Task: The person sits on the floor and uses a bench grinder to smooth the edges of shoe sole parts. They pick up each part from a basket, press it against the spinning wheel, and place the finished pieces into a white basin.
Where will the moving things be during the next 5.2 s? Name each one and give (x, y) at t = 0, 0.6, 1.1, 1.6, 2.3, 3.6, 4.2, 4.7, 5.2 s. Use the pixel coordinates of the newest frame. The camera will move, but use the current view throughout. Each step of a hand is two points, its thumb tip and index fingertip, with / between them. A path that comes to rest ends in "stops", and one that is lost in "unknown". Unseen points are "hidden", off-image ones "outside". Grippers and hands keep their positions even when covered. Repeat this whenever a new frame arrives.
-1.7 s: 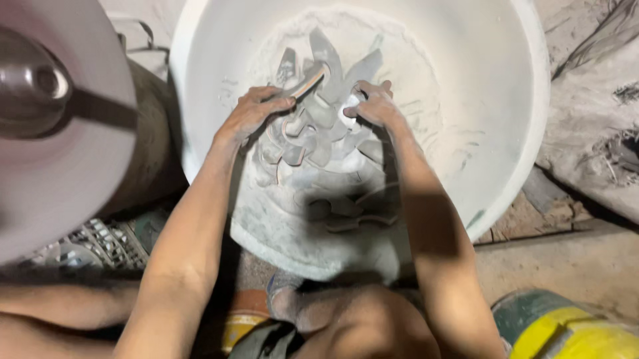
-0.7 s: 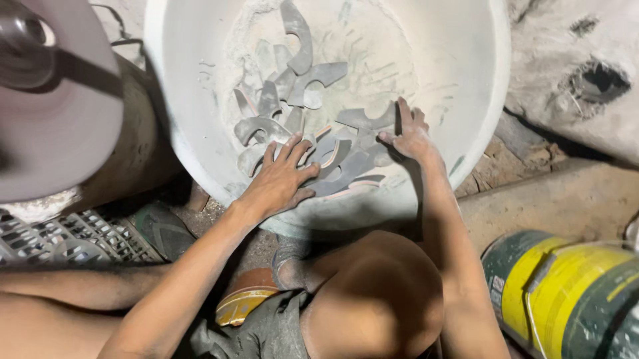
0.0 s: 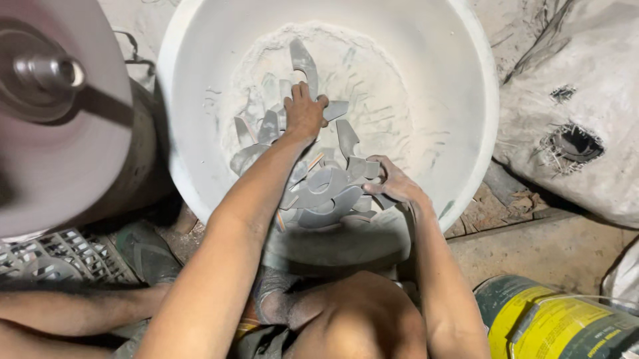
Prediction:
curved grey sole piece with orange-striped edge: hidden hidden hidden (182, 258) (180, 226) (154, 238) (159, 283) (177, 272) (164, 236)
long grey notched sole piece: (306, 66) (292, 89) (292, 89) (292, 89) hidden hidden hidden hidden hidden
grey notched sole piece: (333, 110) (232, 250) hidden hidden hidden hidden hidden hidden hidden
left hand: (326, 125)/(326, 99) (308, 185)/(317, 175) (226, 248)/(240, 224) (161, 276)/(154, 242) (188, 279)/(210, 215) (137, 270)/(191, 233) (174, 343)/(198, 287) (176, 326)/(180, 269) (142, 275)/(195, 214)
right hand: (367, 187)/(372, 159) (347, 193)/(348, 177) (345, 202)/(341, 180) (201, 277)/(200, 245) (153, 241)/(161, 186) (139, 207)/(139, 187) (139, 313)/(157, 253) (177, 280)/(182, 215) (142, 222)/(155, 193)

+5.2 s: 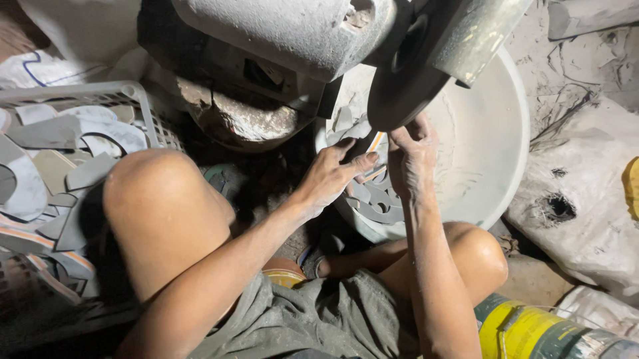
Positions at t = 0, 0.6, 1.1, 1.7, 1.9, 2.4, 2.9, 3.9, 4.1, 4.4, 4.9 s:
curved grey sole piece with orange-striped edge: (374, 142) (367, 180) (384, 148) (368, 169) (378, 165) (378, 169) (387, 135) (384, 141) (372, 151) (362, 161) (380, 148)
left hand: (374, 159)/(362, 141) (352, 226)/(342, 197) (375, 180)/(351, 153) (363, 208)/(347, 177) (367, 205)/(346, 173) (365, 203)/(343, 164) (387, 195)/(383, 171) (388, 172)/(385, 165) (376, 186)/(374, 178) (355, 218)/(353, 211) (373, 203)/(366, 183)
right hand: (394, 122)/(396, 108) (376, 193)/(382, 154) (396, 148)/(402, 117) (378, 173)/(386, 139) (388, 176)/(396, 137) (397, 167)/(404, 141) (400, 146)/(422, 107) (398, 120)/(421, 81) (384, 136)/(402, 106) (361, 173)/(377, 143) (390, 159)/(407, 123)

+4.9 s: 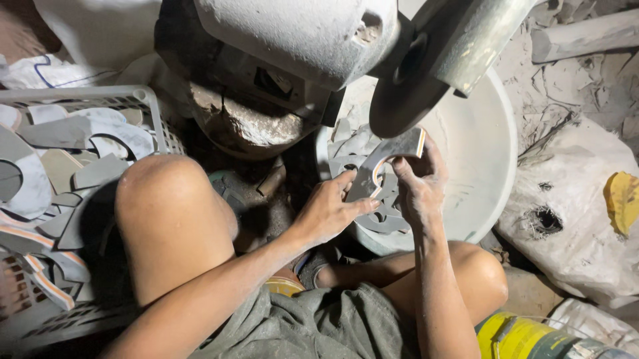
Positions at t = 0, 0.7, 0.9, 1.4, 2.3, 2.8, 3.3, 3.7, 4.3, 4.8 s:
curved grey sole piece with orange-striped edge: (381, 155) (367, 162) (360, 176) (391, 149) (223, 131) (65, 163) (108, 191) stops
curved grey sole piece with orange-striped edge: hidden hidden hidden hidden hidden hidden (382, 179) (356, 180) (357, 179) (256, 134)
grey plastic basket: (68, 204) (68, 204) (68, 204) (68, 204) (68, 204) (68, 204) (68, 204) (68, 204) (68, 204) (128, 196)
pale grey notched sole piece: hidden hidden hidden hidden outside outside outside (14, 183) hidden hidden
left hand: (377, 205)/(369, 186) (358, 213)/(356, 206) (351, 224)/(344, 202) (387, 193)/(374, 164) (301, 199)/(315, 145) (185, 120)/(199, 95) unknown
right hand: (394, 163)/(410, 130) (372, 165)/(386, 139) (378, 184)/(392, 155) (404, 149)/(428, 115) (351, 189)/(344, 179) (354, 187)/(353, 176) (384, 181)/(378, 179) (367, 182)/(353, 173) (367, 179)/(353, 167) (271, 168)/(260, 149)

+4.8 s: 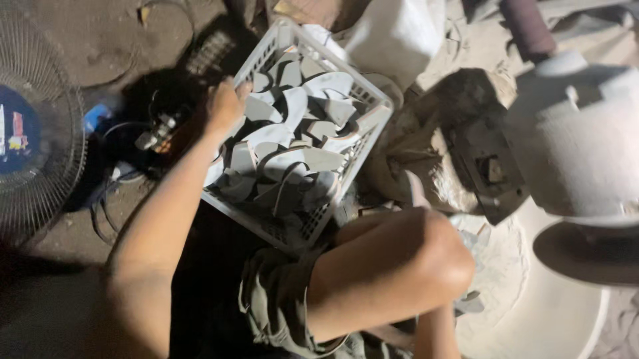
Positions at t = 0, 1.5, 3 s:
curved grey sole piece with orange-striped edge: (416, 191) (367, 186) (487, 292)
grey plastic basket: (290, 140) (259, 131) (343, 161)
left hand: (250, 74)/(234, 65) (224, 68)/(205, 60) (485, 310)/(465, 275)
right hand: (407, 221)/(403, 199) (371, 193)/(361, 194) (536, 300)/(544, 282)

